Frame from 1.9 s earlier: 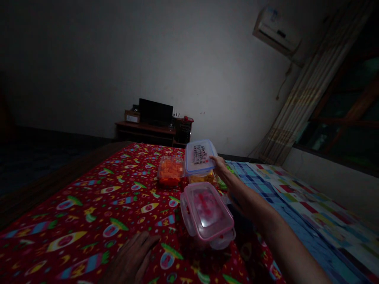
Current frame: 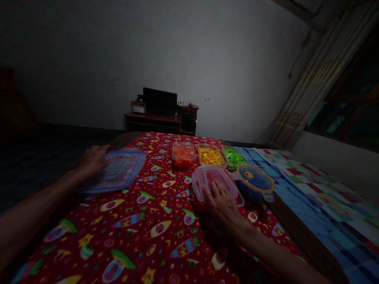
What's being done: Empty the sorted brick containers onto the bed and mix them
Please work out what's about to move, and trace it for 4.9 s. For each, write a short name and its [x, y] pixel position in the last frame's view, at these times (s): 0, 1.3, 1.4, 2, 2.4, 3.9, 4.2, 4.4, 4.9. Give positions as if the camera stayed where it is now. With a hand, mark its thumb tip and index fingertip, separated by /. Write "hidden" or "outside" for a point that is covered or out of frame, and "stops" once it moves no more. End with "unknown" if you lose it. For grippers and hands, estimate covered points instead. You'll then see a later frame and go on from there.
blue-rimmed rectangular lid: [116, 170] [109, 178] stops
pink-rimmed rectangular lid: [214, 185] [173, 179] [172, 184] [173, 197] [178, 195] [154, 184] [142, 180] [134, 177] [117, 172]
round yellow-rimmed lid: [255, 177] [254, 175] [254, 175] [251, 171] [264, 146] [152, 177] [140, 173] [133, 171] [116, 167]
left hand: [113, 154]/[114, 150] [158, 180]/[161, 174] [161, 182]/[163, 176] [164, 193]/[163, 185] [167, 194]/[167, 182] [141, 180]/[141, 172] unknown
right hand: [215, 209]/[203, 191] [254, 190]/[248, 179] [249, 190]/[248, 177] [250, 166]/[246, 164] [277, 139]/[272, 133] [184, 182]/[180, 167] [191, 176]/[184, 165] [192, 168]/[185, 162] [175, 161]/[175, 160]

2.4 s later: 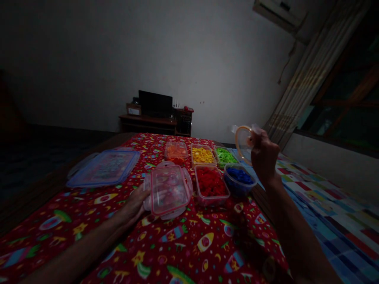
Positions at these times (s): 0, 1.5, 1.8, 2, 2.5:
pink-rimmed rectangular lid: [168, 190] [146, 179] [134, 176] [127, 174] [110, 170]
round yellow-rimmed lid: [246, 144] [144, 173] [133, 170] [126, 169] [110, 165]
left hand: [158, 188]/[158, 178] [133, 175]/[133, 168] unknown
right hand: [254, 136]/[251, 132] [174, 177]/[171, 164] [181, 171]/[174, 162] [182, 165]/[176, 160] [167, 160]/[168, 159]

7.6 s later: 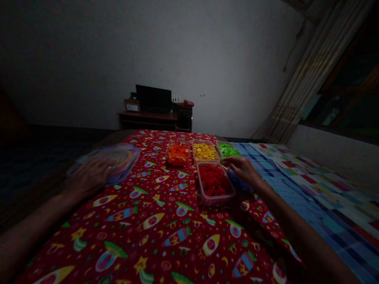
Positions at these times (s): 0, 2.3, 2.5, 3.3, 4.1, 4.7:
clear tub for yellow bricks: [205, 151] [186, 140] [146, 165] [128, 182] [131, 175] [131, 171]
clear tub for green bricks: [229, 151] [221, 138] [197, 157] [154, 168] [158, 165] [163, 164]
yellow toy bricks: [205, 151] [186, 137] [147, 161] [131, 186] [136, 189] [139, 205]
green toy bricks: [229, 150] [220, 137] [196, 156] [155, 173] [157, 180] [160, 198]
left hand: [109, 169]/[113, 163] [175, 135]/[175, 132] [131, 159]/[134, 149] [139, 186]/[131, 169] [145, 192]/[136, 167] [143, 194]/[142, 170]
right hand: [228, 164]/[221, 163] [238, 140]/[234, 139] [218, 153]/[213, 152] [150, 180]/[153, 175] [156, 185]/[156, 164] [158, 179]/[157, 160]

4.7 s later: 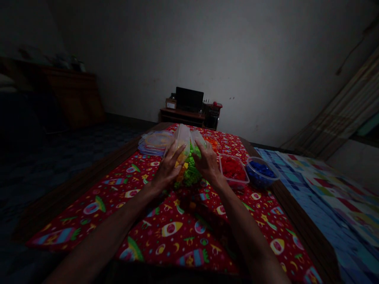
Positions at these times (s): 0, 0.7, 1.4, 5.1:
clear tub for green bricks: [198, 144] [194, 138] [207, 132] [252, 152]
left hand: [182, 161]/[185, 145] [178, 158]/[177, 141] [179, 166]/[188, 154] unknown
right hand: [194, 153]/[194, 141] [189, 153]/[186, 142] [202, 144]/[202, 132] [262, 154]/[260, 156]

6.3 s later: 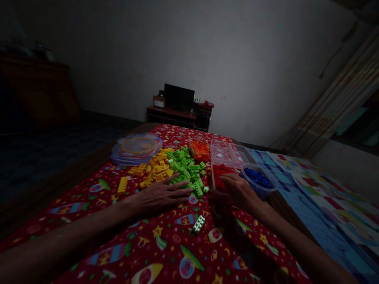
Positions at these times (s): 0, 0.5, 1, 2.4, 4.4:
clear tub for red bricks: [224, 181] [226, 181] hidden [172, 150] [225, 181]
yellow toy bricks: [155, 170] [132, 179] stops
green toy bricks: [186, 170] [186, 173] [187, 174] [186, 188] [186, 188]
red toy bricks: [222, 176] [225, 179] hidden [172, 171] [173, 171]
left hand: [177, 205]/[191, 203] [204, 220]/[211, 217] [186, 173]/[191, 170] [173, 162]/[177, 158] [177, 180]/[181, 175]
right hand: [226, 187]/[219, 184] [241, 197]/[237, 189] unknown

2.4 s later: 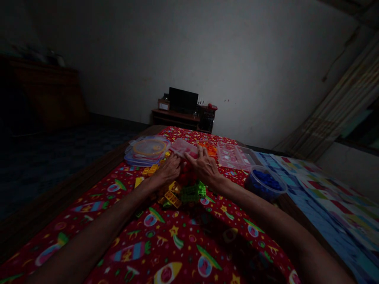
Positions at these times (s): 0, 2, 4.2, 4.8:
clear tub for red bricks: [185, 151] [239, 182] stops
round clear tub for blue bricks: [266, 184] [266, 184] [275, 168] [203, 149]
red toy bricks: [187, 172] [195, 171] stops
blue toy bricks: [266, 181] [266, 181] [275, 167] [204, 150]
left hand: [185, 163]/[188, 160] [189, 181]/[192, 176] [196, 191]/[203, 178] [181, 183]/[188, 176]
right hand: [195, 160]/[185, 153] [256, 188]/[252, 180] [291, 172]/[286, 175] [215, 141]/[212, 137]

